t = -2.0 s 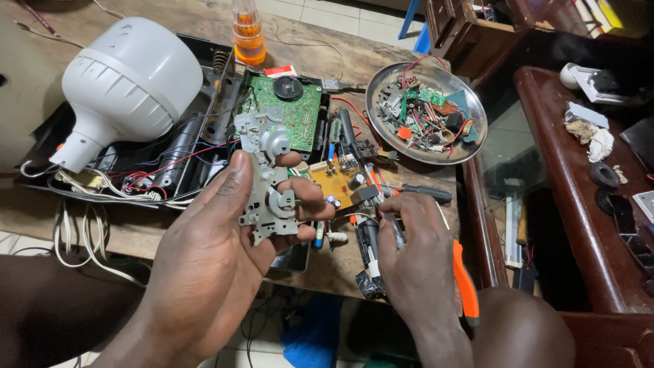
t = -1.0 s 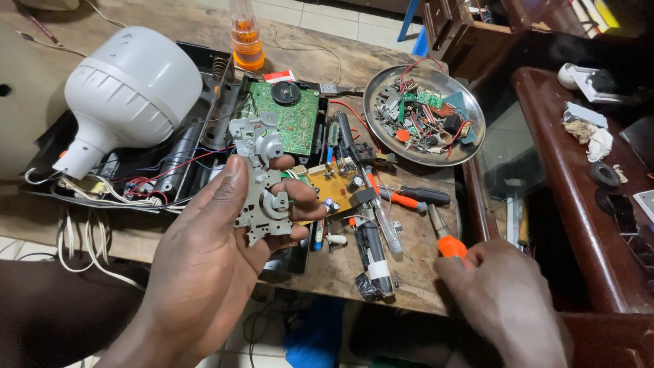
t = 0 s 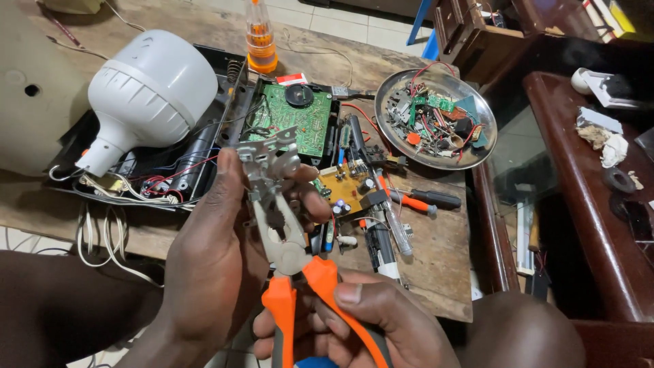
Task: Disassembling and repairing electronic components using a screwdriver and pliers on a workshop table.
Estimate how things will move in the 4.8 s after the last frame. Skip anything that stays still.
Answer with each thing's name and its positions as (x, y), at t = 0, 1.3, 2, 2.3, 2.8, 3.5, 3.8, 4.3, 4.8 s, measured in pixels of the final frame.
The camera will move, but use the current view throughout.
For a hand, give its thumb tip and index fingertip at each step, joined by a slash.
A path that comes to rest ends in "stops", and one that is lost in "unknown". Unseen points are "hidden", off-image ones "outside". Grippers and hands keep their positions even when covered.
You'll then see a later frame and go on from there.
grey metal mechanism plate: (268, 169) (264, 157) (266, 170) (261, 169) (252, 171) (276, 175) (281, 176) stops
orange-handled pliers: (299, 281) (300, 284) (377, 254) (449, 245) (452, 251) stops
clear-handled screwdriver: (394, 224) (394, 224) (394, 224) (394, 224) (394, 224) (393, 222) (396, 218) (420, 218) (336, 242)
left hand: (224, 158)/(308, 173) (231, 156)/(302, 154) (224, 159)/(293, 141) (227, 160)/(284, 135) (263, 171)/(270, 145) (275, 176)/(283, 164) (278, 184)/(275, 172) (288, 189)/(276, 167) (295, 194)/(273, 170)
right hand: (341, 292)/(272, 299) (312, 282)/(262, 301) (380, 263)/(348, 250) (438, 250)/(464, 282) (441, 253)/(465, 292) (395, 238)/(406, 216) (409, 239)/(414, 218) (426, 248)/(405, 242) (338, 260)/(328, 235)

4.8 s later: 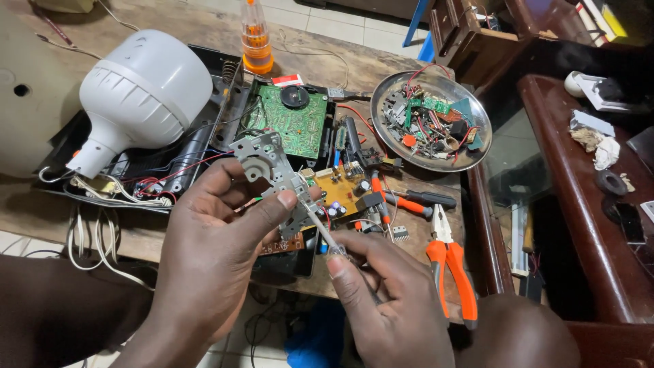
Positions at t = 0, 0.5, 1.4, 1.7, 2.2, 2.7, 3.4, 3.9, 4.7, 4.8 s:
grey metal mechanism plate: (279, 181) (286, 179) (307, 195) (302, 196) (318, 194) (305, 197) (313, 200) (250, 174) (252, 208) (253, 209)
clear-handled screwdriver: (332, 243) (341, 253) (333, 263) (333, 266) (337, 257) (324, 265) (328, 250) (340, 246) (314, 256) (308, 259)
left hand: (291, 195)/(269, 171) (299, 202)/(283, 179) (304, 218)/(308, 194) (304, 223)/(310, 192) (308, 209)/(319, 204) (296, 195)/(312, 195) (305, 216)/(313, 199) (253, 172)/(261, 158) (232, 156)/(293, 166) (228, 156)/(299, 165)
right hand: (334, 262)/(324, 236) (332, 260)/(331, 224) (319, 263)/(318, 213) (322, 270)/(315, 221) (327, 262)/(319, 217) (316, 273)/(313, 224) (323, 269)/(314, 215) (328, 260)/(326, 211) (314, 269)/(310, 246) (309, 275)/(301, 247)

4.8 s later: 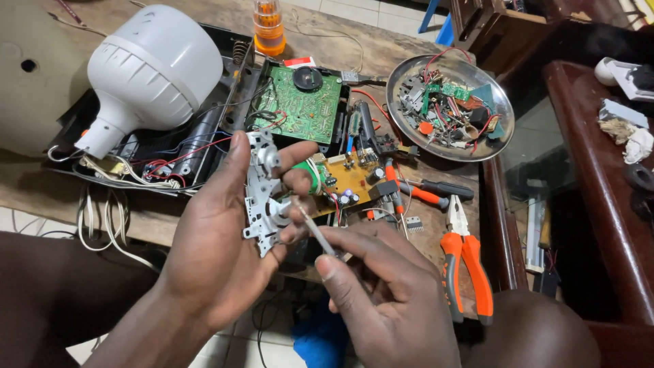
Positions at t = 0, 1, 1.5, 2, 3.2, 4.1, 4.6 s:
grey metal mechanism plate: (265, 192) (286, 202) (305, 200) hidden (337, 218) (287, 219) (292, 219)
clear-handled screwdriver: (325, 245) (324, 268) (330, 270) (333, 281) (347, 291) (328, 275) (328, 273)
left hand: (239, 135)/(314, 148) (245, 151)/(352, 181) (258, 168)/(356, 188) (315, 189)/(367, 223) (326, 196)/(352, 291) (291, 157)/(298, 198) (308, 168)/(327, 235)
right hand: (323, 263)/(314, 234) (314, 274)/(311, 244) (319, 274)/(313, 248) (306, 275)/(308, 261) (317, 291)/(351, 291) (303, 267)/(323, 275) (307, 277)/(328, 279)

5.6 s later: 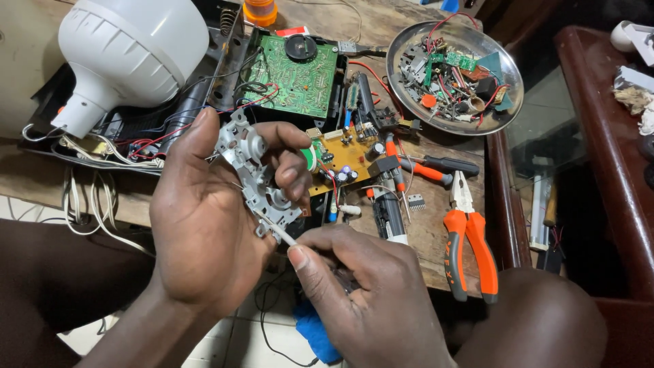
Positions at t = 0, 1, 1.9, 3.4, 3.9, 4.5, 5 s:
grey metal mechanism plate: (255, 176) (234, 166) (319, 165) (356, 180) (368, 188) (360, 182) (352, 187)
clear-handled screwdriver: (291, 241) (267, 243) (399, 214) (401, 211) (402, 212) (406, 210) (402, 216)
left hand: (201, 112)/(301, 145) (144, 111)/(264, 172) (328, 182)/(308, 175) (370, 221)/(367, 184) (367, 225)/(377, 186) (365, 214)/(368, 177) (353, 206)/(369, 177)
right hand: (298, 253)/(296, 256) (269, 255)/(254, 213) (367, 208)/(372, 191) (376, 214)/(379, 205) (381, 209)/(382, 195) (388, 213)/(385, 207) (383, 220)/(383, 216)

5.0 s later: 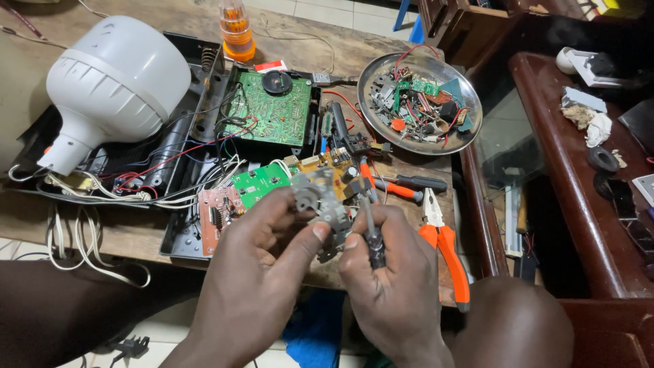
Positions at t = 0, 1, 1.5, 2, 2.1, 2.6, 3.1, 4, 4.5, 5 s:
grey metal mechanism plate: (325, 210) (291, 195) (292, 192) (298, 190) (302, 190) (328, 201) (329, 209) (345, 233) (328, 218) (341, 202)
clear-handled screwdriver: (372, 233) (354, 210) (347, 221) (346, 226) (352, 228) (380, 224) (374, 236) (375, 288) (370, 268) (381, 250)
left hand: (326, 227)/(339, 200) (304, 203)/(302, 184) (303, 208)/(273, 154) (309, 213)/(290, 144) (311, 216)/(288, 146) (329, 233)/(326, 161) (325, 237)/(332, 170) (343, 256)/(354, 201) (326, 230)/(329, 178) (323, 227)/(325, 172)
right hand: (354, 238)/(356, 235) (356, 222)/(350, 208) (346, 230)/(340, 202) (342, 230)/(337, 211) (341, 228)/(340, 212) (351, 226)/(350, 211) (347, 229)/(347, 239) (354, 245)/(343, 244) (344, 242)/(336, 242) (360, 218)/(355, 222)

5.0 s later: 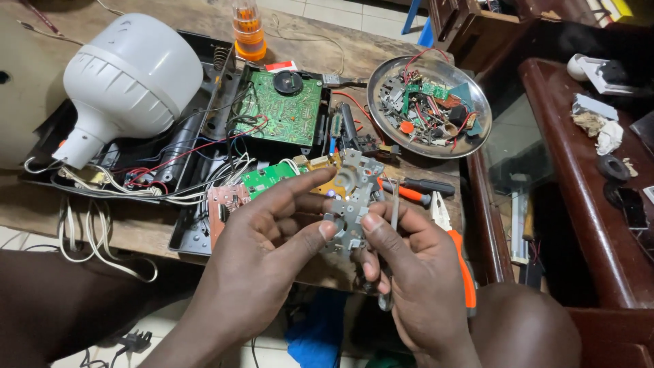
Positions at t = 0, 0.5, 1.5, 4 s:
grey metal mechanism plate: (350, 201) (347, 205) (328, 204) (301, 182)
clear-handled screwdriver: (389, 250) (385, 251) (392, 213) (383, 247)
left hand: (333, 225)/(335, 170) (338, 229)/(346, 199) (331, 223)/(335, 200) (305, 192)/(299, 176)
right hand: (369, 218)/(363, 222) (365, 221)/(361, 218) (399, 212)/(404, 188) (491, 294)/(502, 217)

